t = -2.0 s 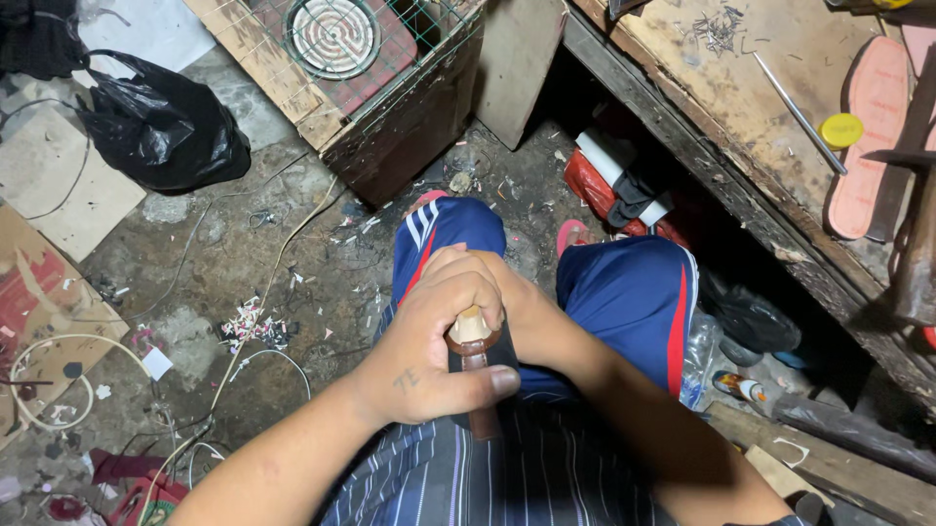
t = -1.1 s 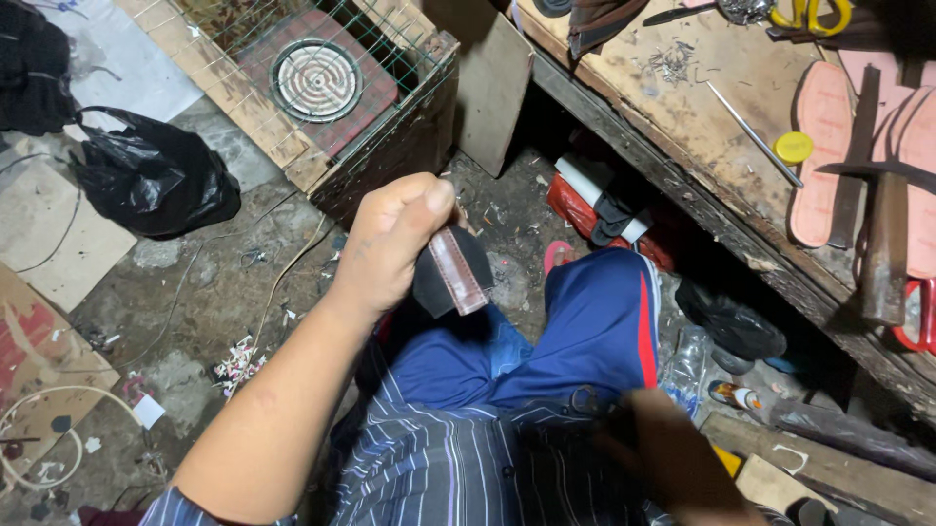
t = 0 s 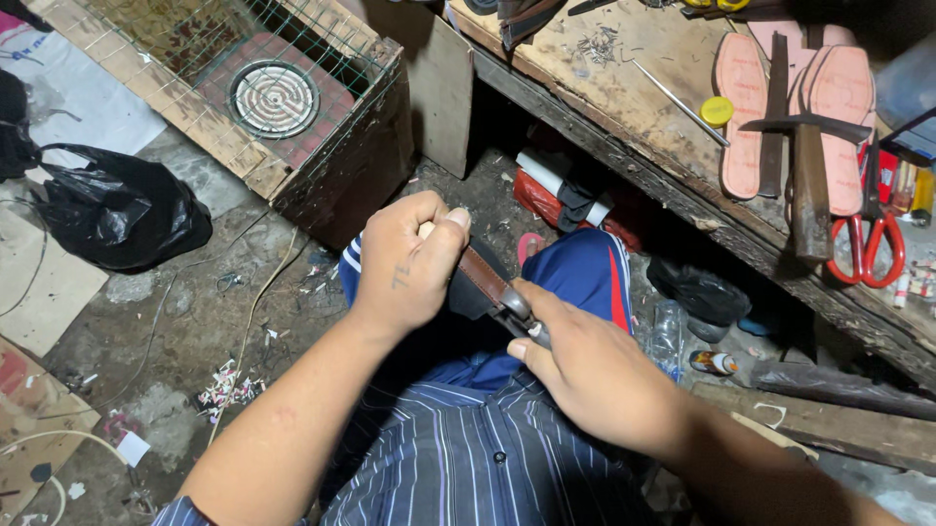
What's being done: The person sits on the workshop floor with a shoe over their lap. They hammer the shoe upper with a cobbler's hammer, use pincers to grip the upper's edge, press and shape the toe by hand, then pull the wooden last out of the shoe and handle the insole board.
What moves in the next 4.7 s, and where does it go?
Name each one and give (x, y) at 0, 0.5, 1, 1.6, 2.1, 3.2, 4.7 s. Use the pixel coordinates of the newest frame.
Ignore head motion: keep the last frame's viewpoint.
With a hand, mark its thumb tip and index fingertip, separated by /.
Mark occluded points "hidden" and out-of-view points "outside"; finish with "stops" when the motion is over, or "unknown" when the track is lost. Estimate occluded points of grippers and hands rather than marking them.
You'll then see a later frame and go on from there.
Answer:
black shoe with brown trim on a wooden last: (471, 286) (466, 278) (392, 245) (428, 210) (392, 219) (353, 229) (408, 269)
metal pincers with grey handles: (526, 321) (530, 313) (451, 263) (478, 219) (433, 215) (411, 278) hidden
left hand: (460, 219)/(446, 247) (453, 219)/(436, 245) (363, 185)/(362, 216) (398, 133)/(389, 178) (362, 131)/(361, 171) (332, 162)/(330, 193) (352, 225)/(437, 235)
right hand: (517, 349)/(522, 283) (521, 345)/(528, 311) (434, 268)/(443, 252) (500, 250)/(506, 210) (465, 225)/(450, 175) (380, 287)/(392, 297) (445, 281)/(453, 199)

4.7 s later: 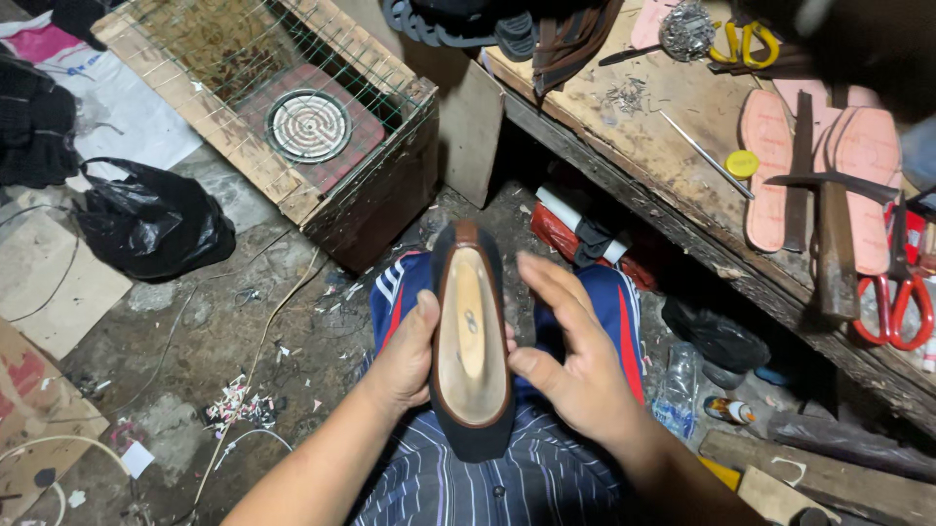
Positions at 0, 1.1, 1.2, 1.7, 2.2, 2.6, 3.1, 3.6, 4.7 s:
black shoe with brown trim on a wooden last: (469, 339) (523, 355) (509, 344) (495, 350) (460, 327) (399, 333) (416, 338) (401, 329) (396, 303)
metal pincers with grey handles: hidden (607, 426) (607, 426) (607, 426) (598, 427) (594, 428) (488, 383) (435, 375) (418, 342)
left hand: (420, 293)/(498, 303) (512, 325)/(557, 336) (493, 308)/(543, 340) (482, 296)/(528, 323) (361, 235)/(420, 226) (351, 223)/(380, 249) (394, 227)/(404, 251) (424, 239)/(417, 264) (396, 231)/(399, 252)
right hand: (514, 362)/(524, 276) (591, 317)/(567, 263) (588, 333)/(572, 241) (526, 320)/(527, 246) (494, 362)/(450, 354) (585, 447)/(597, 412) (511, 412)/(469, 360) (464, 357)/(395, 371) (438, 335)/(385, 335)

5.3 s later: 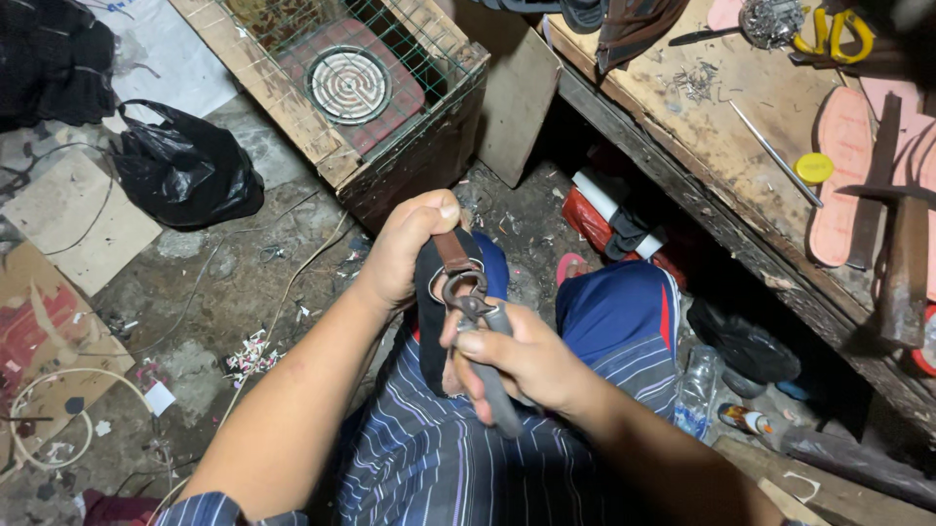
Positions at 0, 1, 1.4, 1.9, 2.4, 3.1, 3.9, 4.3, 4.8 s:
black shoe with brown trim on a wooden last: (439, 300) (442, 259) (459, 280) (498, 285) (498, 301) (477, 303) (459, 313) (450, 315) (440, 300)
metal pincers with grey handles: (480, 333) (536, 297) (517, 309) (558, 326) (553, 346) (511, 349) (502, 346) (492, 353) (476, 337)
left hand: (447, 212)/(451, 233) (408, 166)/(426, 178) (444, 210)/(460, 221) (495, 239)/(496, 242) (494, 256)/(479, 259) (479, 323)/(485, 267) (459, 332)/(469, 274) (452, 331)/(454, 283) (441, 318)/(435, 275)
right hand: (468, 337)/(455, 340) (526, 324)/(521, 302) (511, 346)/(496, 303) (554, 360)/(541, 287) (557, 380)/(579, 354) (508, 374)/(513, 326) (499, 367)/(503, 322) (483, 366)/(490, 326) (466, 349)/(486, 319)

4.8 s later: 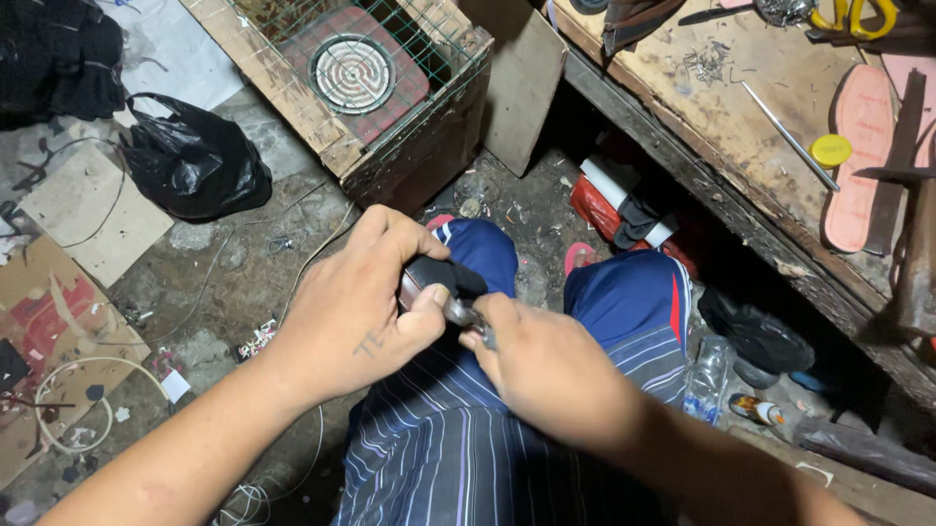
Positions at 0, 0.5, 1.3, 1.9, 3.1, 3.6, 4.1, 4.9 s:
black shoe with brown trim on a wooden last: (436, 283) (435, 290) (422, 285) (459, 269) (561, 281) (561, 273) (555, 268) (560, 278)
metal pincers with grey handles: (471, 320) (471, 326) (459, 346) (459, 309) (615, 410) stops
cobbler's hammer with wooden handle: (918, 237) (918, 237) (918, 237) (918, 237) outside (859, 239) (564, 284) (683, 201)
left hand: (437, 301)/(431, 258) (430, 311)/(420, 258) (410, 302)/(392, 254) (415, 288)/(413, 250) (499, 270)/(504, 251) (508, 305)/(503, 237) (503, 301)/(498, 233) (500, 307)/(496, 244)
right hand: (463, 334)/(484, 304) (462, 363)/(480, 362) (427, 349)/(434, 352) (449, 335)/(472, 307) (856, 263)/(928, 253) (800, 306)/(796, 281) (580, 347)/(595, 320) (686, 266)/(713, 236)

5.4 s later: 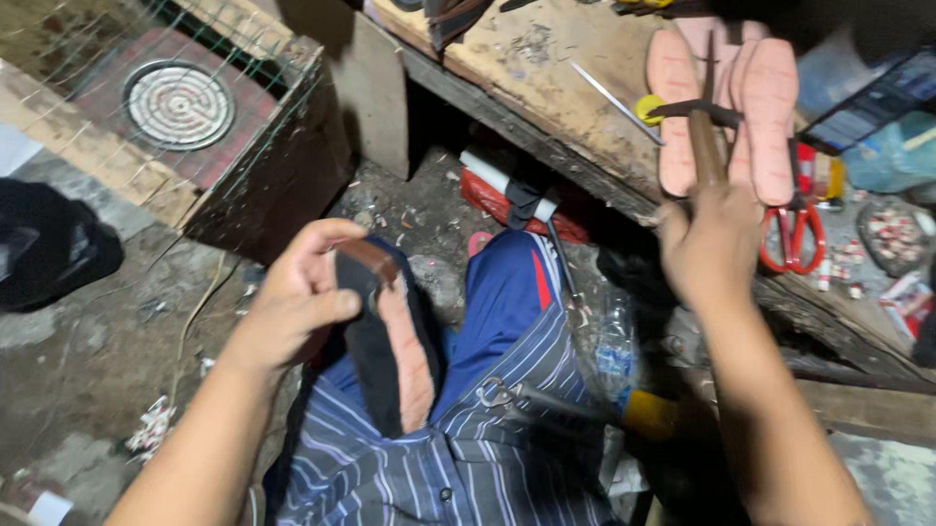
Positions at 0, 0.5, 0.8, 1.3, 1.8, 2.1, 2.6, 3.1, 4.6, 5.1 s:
black shoe with brown trim on a wooden last: (389, 336) (463, 333) (484, 346) (491, 331) (486, 331) (489, 331) (496, 329) (467, 360) (417, 368) (426, 345)
metal pincers with grey handles: (529, 400) (587, 357) (559, 326) (539, 307) (545, 301) (544, 303) (545, 317) (501, 373) (453, 374) (521, 402)
left hand: (355, 301)/(362, 232) (483, 282)/(486, 245) (507, 298)/(518, 252) (521, 299)/(523, 248) (525, 293)/(531, 260) (532, 288)/(535, 260) (528, 304)/(535, 278) (485, 368)/(482, 320) (429, 350)/(422, 311) (436, 355)/(427, 285)
right hand: (664, 214)/(693, 200) (569, 380)/(560, 354) (564, 348)/(562, 296) (568, 326)/(558, 293) (548, 326)/(547, 295) (553, 320)/(564, 307) (552, 340)/(557, 314) (509, 405)/(507, 359) (464, 407)/(466, 362) (540, 456)/(523, 383)

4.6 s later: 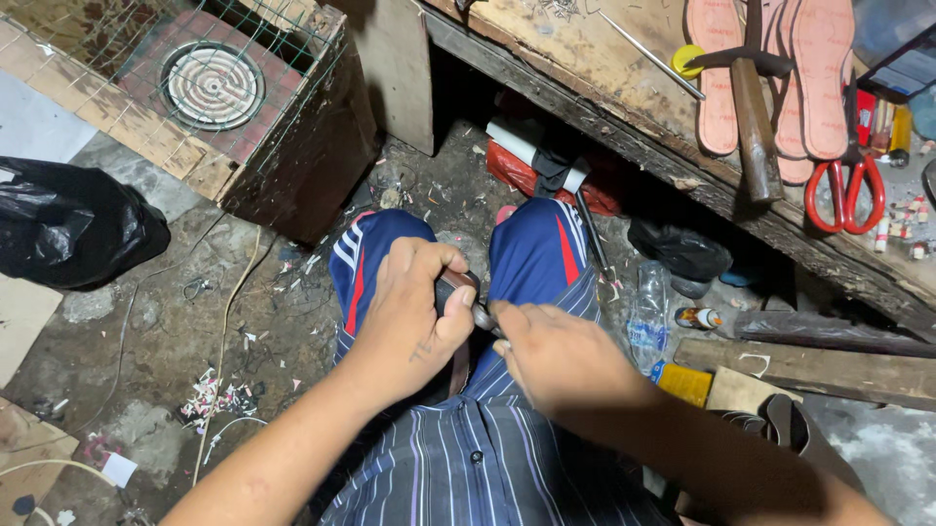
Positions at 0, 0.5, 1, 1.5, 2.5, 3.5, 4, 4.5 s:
black shoe with brown trim on a wooden last: (455, 314) (462, 293) (498, 254) (469, 246) (449, 249) (467, 238) (442, 253) (404, 267)
metal pincers with grey handles: (488, 321) (553, 357) (564, 364) stops
cobbler's hammer with wooden handle: (752, 114) (752, 114) (752, 101) (619, 248) (562, 272) (678, 245) (582, 263) (564, 245)
left hand: (465, 297)/(458, 260) (472, 304)/(463, 236) (517, 277)/(552, 223) (511, 280)/(499, 214) (497, 285)/(485, 221) (537, 261)/(522, 181) (486, 286)/(448, 200) (441, 301)/(394, 219)
right hand: (500, 353)/(501, 310) (573, 408)/(555, 339) (730, 168)/(778, 131) (648, 321)/(645, 326) (590, 328)/(613, 316) (662, 304)/(669, 252) (594, 332)/(601, 277) (594, 331)/(602, 264)

